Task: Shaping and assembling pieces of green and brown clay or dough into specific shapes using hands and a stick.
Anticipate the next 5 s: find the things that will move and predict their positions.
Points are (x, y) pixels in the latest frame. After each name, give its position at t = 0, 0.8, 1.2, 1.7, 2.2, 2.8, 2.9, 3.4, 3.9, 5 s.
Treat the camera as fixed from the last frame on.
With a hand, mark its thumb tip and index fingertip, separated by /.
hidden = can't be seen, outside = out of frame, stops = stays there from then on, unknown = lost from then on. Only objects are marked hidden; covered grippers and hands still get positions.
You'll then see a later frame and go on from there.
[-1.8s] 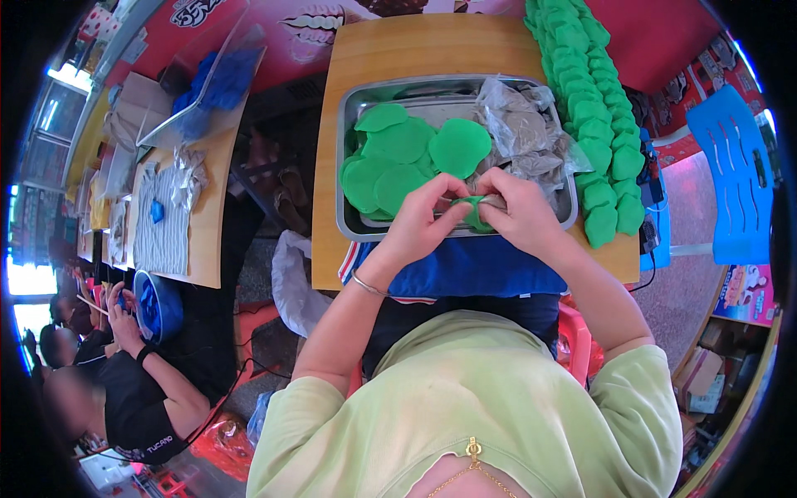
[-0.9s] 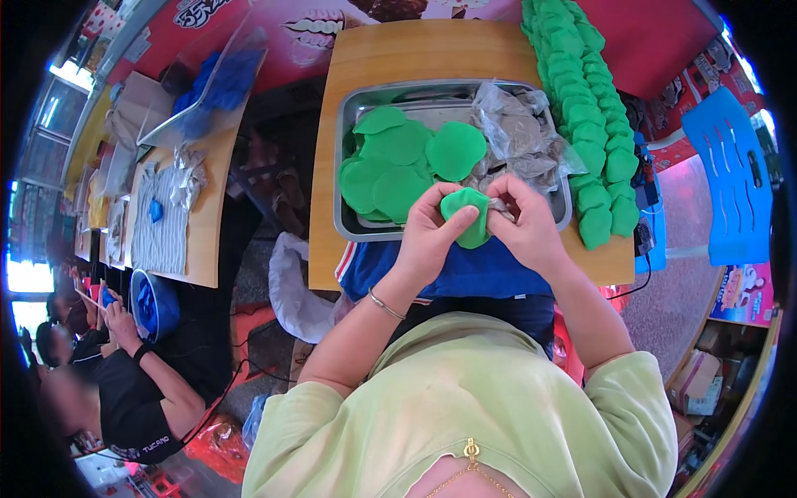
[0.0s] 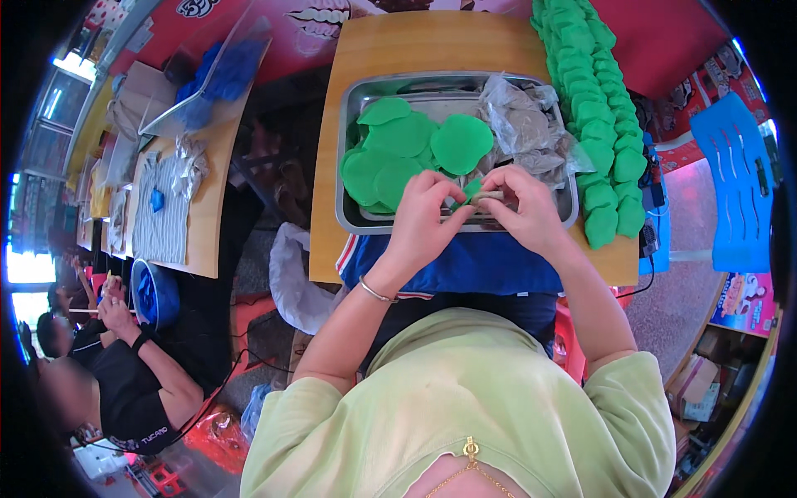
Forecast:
green leaf-shaped pouch: (471, 194) (468, 203) (468, 205) (469, 207) (472, 208) (471, 208) (473, 208) (472, 208) (476, 216) (484, 221)
left hand: (465, 204)/(456, 197) (473, 208)/(461, 201) (460, 207)/(455, 200) (464, 203)/(458, 200) (466, 202)/(463, 198) (460, 190)/(459, 191) (460, 188)/(460, 191) (475, 209)/(472, 194) (464, 220)/(465, 206) (484, 228)/(486, 196)
right hand: (489, 198)/(493, 183) (485, 198)/(489, 184) (485, 210)/(484, 191) (490, 205)/(493, 188) (498, 206)/(489, 199) (494, 220)/(485, 200) (496, 220)/(490, 194) (502, 208)/(494, 196) (498, 218)/(496, 206) (504, 219)/(511, 205)

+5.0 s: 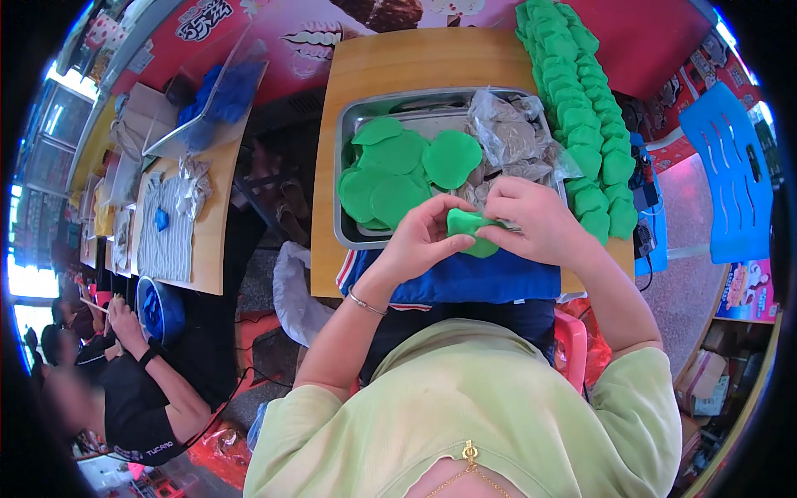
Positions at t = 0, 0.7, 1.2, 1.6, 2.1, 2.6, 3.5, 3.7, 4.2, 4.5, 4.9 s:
green leaf-shaped pouch: (473, 232) (476, 207) (552, 233) (457, 199) (465, 169) (447, 196) (451, 212) (452, 221) (459, 229) (460, 223) (473, 218)
left hand: (474, 238)/(475, 207) (476, 218)/(466, 192) (377, 182)/(466, 159) (378, 180)/(461, 157) (364, 189)/(430, 158) (365, 184)/(438, 160) (449, 218)/(447, 194) (448, 222)/(452, 203) (453, 220)/(460, 206) (459, 218)/(467, 206) (472, 222)/(479, 198)
right hand: (492, 228)/(498, 214) (487, 198)/(494, 189) (483, 197)/(482, 191) (455, 191)/(464, 165) (457, 177)/(467, 155) (468, 193)/(464, 183) (473, 210)/(470, 195) (481, 227)/(480, 212) (472, 232)/(476, 214) (470, 217)/(476, 205) (471, 200)/(481, 193)

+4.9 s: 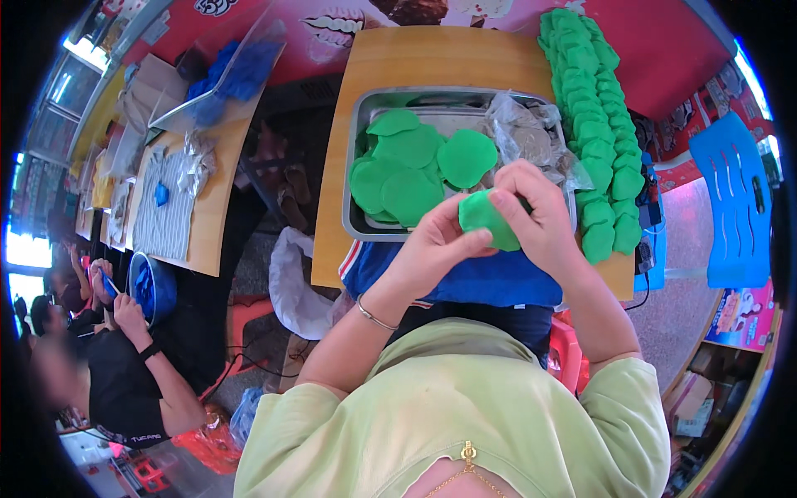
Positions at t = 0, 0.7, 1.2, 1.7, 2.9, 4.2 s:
green leaf-shaped pouch: (489, 219) (487, 202) (481, 208) (476, 208) (481, 206) (509, 221)
left hand: (489, 223)/(495, 200) (478, 211)/(465, 189) (464, 204)/(456, 187) (469, 201)/(470, 189) (472, 211)/(469, 198) (487, 202)/(508, 197)
right hand: (490, 201)/(499, 195) (511, 191)/(512, 192) (490, 214)/(495, 202) (487, 209)/(494, 186) (491, 226)/(491, 200) (513, 212)/(525, 202)

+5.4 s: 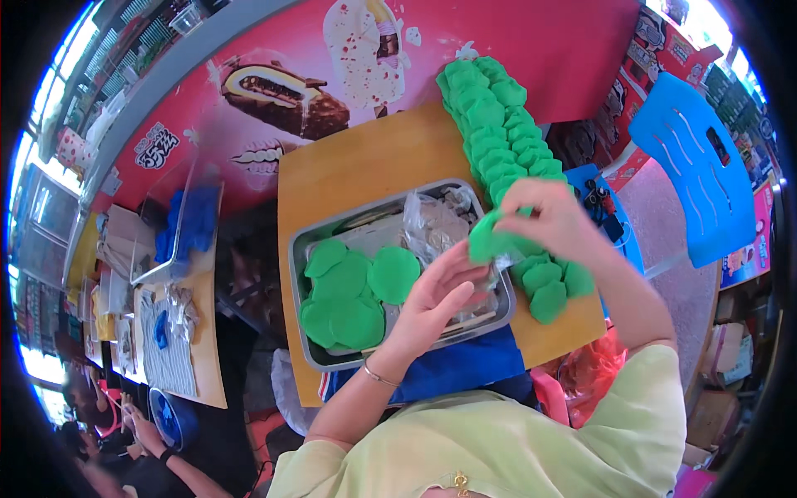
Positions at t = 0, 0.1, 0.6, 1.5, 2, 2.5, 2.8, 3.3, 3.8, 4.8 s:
green leaf-shaped pouch: (497, 238) (522, 143) (517, 98) (510, 100) hidden hidden hidden hidden hidden hidden
green leaf-shaped pouch: (394, 274) (394, 274) (394, 274) (394, 274) (394, 274) (394, 274) (394, 274) (394, 274) (394, 274) (396, 332)
left hand: (467, 281)/(471, 246) (455, 278)/(463, 258) (417, 284)/(428, 278) (391, 294)/(401, 287) (366, 321)/(373, 311) outside outside outside unknown
right hand: (500, 232)/(505, 224) (534, 135)/(539, 135) (519, 84)/(529, 84) (514, 91)/(519, 86) (514, 125)/(507, 127) (536, 287)/(527, 290) (532, 296)/(522, 298) (501, 314)/(497, 311) (450, 301)/(448, 295) (411, 334)/(406, 320)

